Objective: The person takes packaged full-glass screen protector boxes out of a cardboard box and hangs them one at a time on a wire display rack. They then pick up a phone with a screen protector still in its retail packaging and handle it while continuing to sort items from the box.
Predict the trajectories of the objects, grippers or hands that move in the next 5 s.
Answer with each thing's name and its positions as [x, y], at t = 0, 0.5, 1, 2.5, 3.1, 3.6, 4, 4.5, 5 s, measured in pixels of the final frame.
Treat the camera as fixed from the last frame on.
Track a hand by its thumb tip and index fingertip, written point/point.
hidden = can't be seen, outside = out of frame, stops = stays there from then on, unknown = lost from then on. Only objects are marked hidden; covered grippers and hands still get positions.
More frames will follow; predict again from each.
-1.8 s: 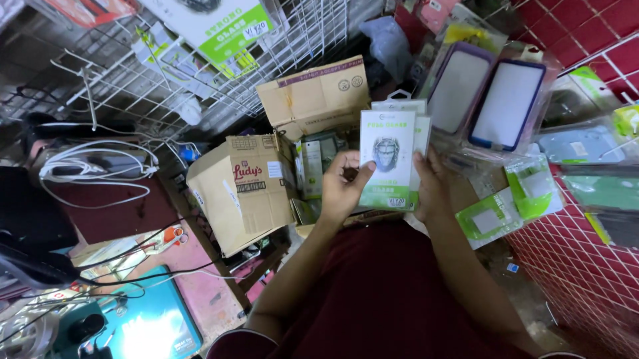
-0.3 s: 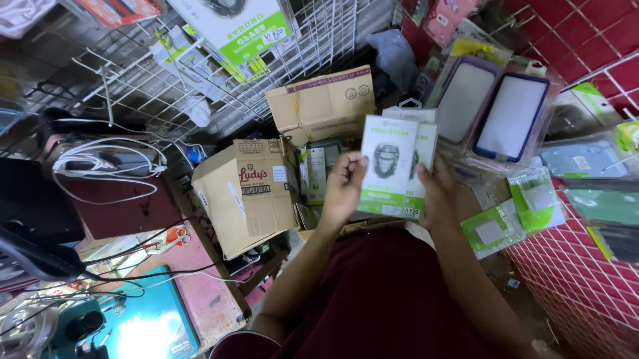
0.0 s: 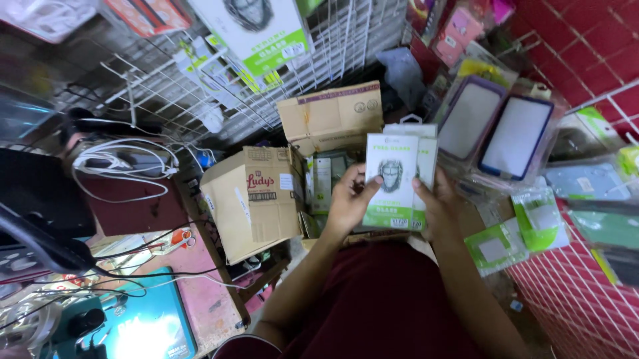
white and green screen protector box: [390, 181] [319, 109] [261, 35] [251, 26] stops
white and green screen protector box: [425, 168] [402, 182] [404, 187] [406, 184] [397, 187] [398, 188] [352, 182] [356, 187] [387, 182]
white and green screen protector box: [411, 130] [407, 132] [409, 136] [411, 132] [407, 136] [416, 137] [413, 171] [411, 171] [422, 168]
left hand: [380, 180]/[378, 172] [312, 126]/[303, 115] [255, 54]/[243, 39] [372, 165]/[358, 151] [385, 186]/[376, 171] [383, 181]/[379, 171] [356, 180]/[379, 169] [358, 176]/[377, 173] [372, 178]/[372, 167]
right hand: [415, 181]/[418, 162] [412, 182]/[412, 166] [414, 187]/[413, 168] [422, 182]/[417, 164] [426, 179]/[419, 167] [423, 180]/[421, 165] [429, 180]/[426, 164] [424, 179]/[420, 166] [414, 185]/[420, 164]

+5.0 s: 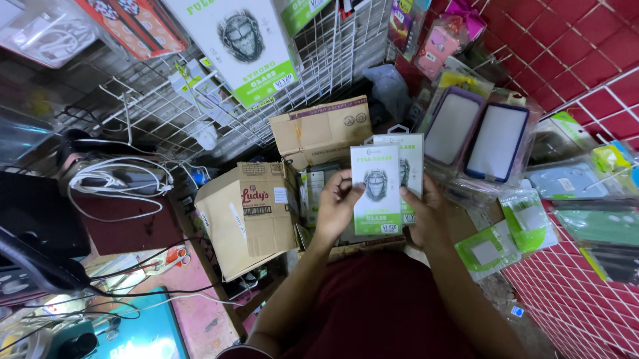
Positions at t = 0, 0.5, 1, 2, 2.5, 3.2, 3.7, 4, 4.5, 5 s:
white and green screen protector box: [375, 188] [370, 95] outside outside outside stops
white and green screen protector box: [409, 174] [399, 177] [401, 178] [401, 175] [403, 177] [399, 180] [391, 182] [371, 179] [357, 180] [372, 171]
left hand: [361, 185]/[361, 175] [359, 105]/[355, 90] outside outside [347, 12]/outside [388, 189]/[378, 167] [376, 188]/[379, 180] [363, 179]/[377, 179] [356, 178]/[375, 175] [354, 181]/[356, 172]
right hand: [402, 190]/[407, 170] [405, 189]/[405, 173] [407, 189]/[411, 171] [406, 188]/[410, 168] [408, 189]/[411, 170] [410, 193]/[407, 176] [404, 192]/[402, 176] [426, 187]/[401, 178] [411, 189]/[399, 180] [389, 193]/[389, 181]

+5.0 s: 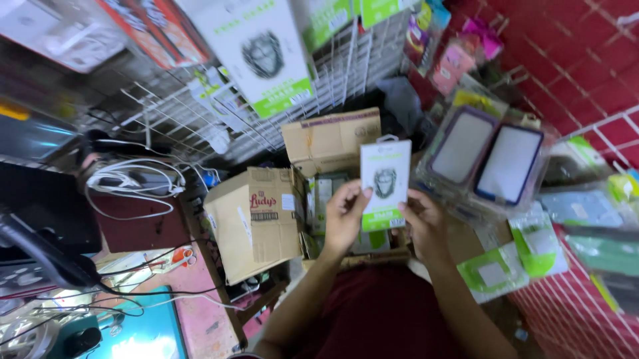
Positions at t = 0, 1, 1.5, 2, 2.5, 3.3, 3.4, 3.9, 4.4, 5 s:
white and green screen protector box: [384, 183] outside outside [339, 11] [291, 94] [104, 120] [90, 117] [69, 72] [36, 15] [88, 38]
left hand: [366, 192]/[368, 184] [294, 231]/[298, 224] [289, 239]/[291, 231] [282, 167]/[279, 154] [253, 124]/[243, 98] [34, 159]/[21, 140] [12, 154]/outside outside outside [235, 170]/[230, 158]
right hand: [400, 206]/[400, 194] [356, 23]/outside [341, 24]/[339, 3] [356, 46]/[358, 19] [320, 130]/[313, 107] [137, 153]/[125, 130] [120, 149]/[108, 127] [87, 102]/[81, 76] [110, 112]/[101, 60] [291, 203]/[283, 184]

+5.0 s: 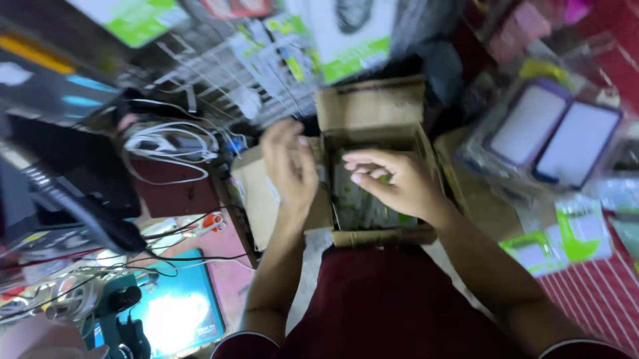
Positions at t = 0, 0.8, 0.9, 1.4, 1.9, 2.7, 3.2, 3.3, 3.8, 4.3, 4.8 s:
green and white travel charger packs: hidden hidden hidden [426, 176] [406, 174] [473, 130] [467, 133] [470, 136] [484, 134] [501, 152] [491, 164]
left hand: [301, 140]/[297, 128] [385, 195]/[376, 188] [383, 196]/[375, 186] [376, 199]/[368, 184] [386, 167]/[379, 155] [459, 145]/[447, 123] [452, 154]/[452, 132] [445, 152]/[449, 130] [462, 157]/[458, 127] [495, 202]/[508, 161] [501, 172]/[516, 119]
right hand: [357, 177]/[348, 156] [410, 205]/[406, 187] [414, 206]/[405, 184] [418, 191]/[411, 184] [421, 175]/[423, 171] [513, 131]/[470, 118] [502, 148]/[521, 118] [501, 150]/[522, 117] [523, 147]/[481, 129] [538, 159]/[489, 136] [509, 177]/[462, 180]

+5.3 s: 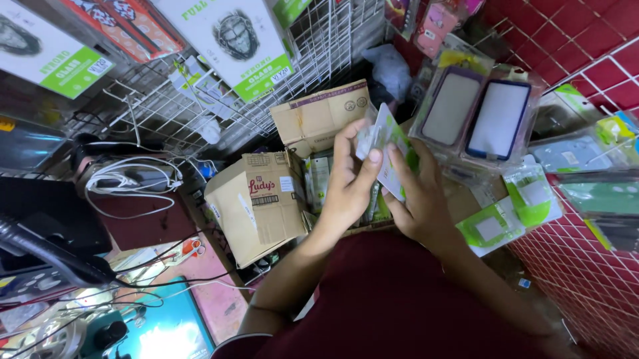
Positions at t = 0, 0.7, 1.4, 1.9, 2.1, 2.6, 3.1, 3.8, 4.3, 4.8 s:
green and white travel charger packs: [387, 152] [426, 152] [525, 220] [518, 225] [504, 222] [492, 222] [497, 216] [491, 210] [495, 206] [495, 205]
left hand: [379, 153]/[367, 123] [375, 144]/[372, 105] [506, 223]/[499, 202] [494, 228]/[491, 214] [488, 223]/[486, 210] [476, 226]/[473, 209] [483, 220]/[484, 202] [473, 211]/[472, 190] [476, 207]/[479, 182] [475, 203]/[475, 181]
right hand: [384, 190]/[393, 147] [433, 175]/[424, 158] [513, 235]/[538, 218] [523, 232]/[539, 223] [523, 236]/[518, 233] [511, 242]/[527, 236] [502, 236]/[529, 230] [480, 231]/[507, 226] [470, 231]/[503, 222] [476, 232]/[518, 225]

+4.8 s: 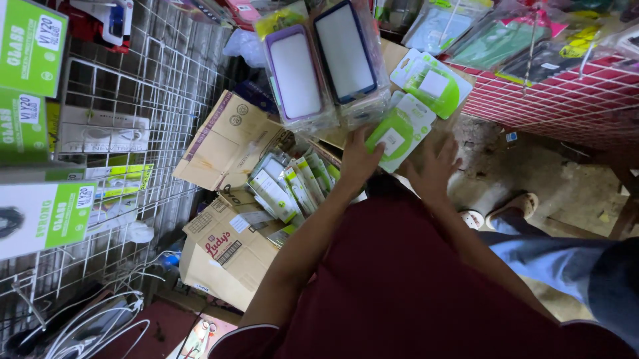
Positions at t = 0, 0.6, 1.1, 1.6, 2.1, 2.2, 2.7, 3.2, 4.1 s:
green and white travel charger packs: [399, 133] [372, 149] stops
pale phone case in clear bag: hidden hidden hidden [261, 200] [261, 200] [261, 200] [261, 200] [264, 191] [163, 196]
left hand: [382, 145]/[368, 127] [289, 190]/[283, 183] [302, 215]/[306, 204] [299, 224]/[284, 213] [283, 216]/[278, 209] [277, 213]/[271, 207] [286, 219]/[282, 210] [279, 211]/[279, 208] [211, 248]/[190, 241]
right hand: [404, 164]/[429, 133] [339, 185]/[334, 171] [328, 194]/[333, 193] [310, 188]/[317, 171] [290, 184]/[292, 181] [288, 182]/[291, 179] [301, 184]/[297, 174] [267, 191]/[275, 186] [172, 167]/[146, 178]

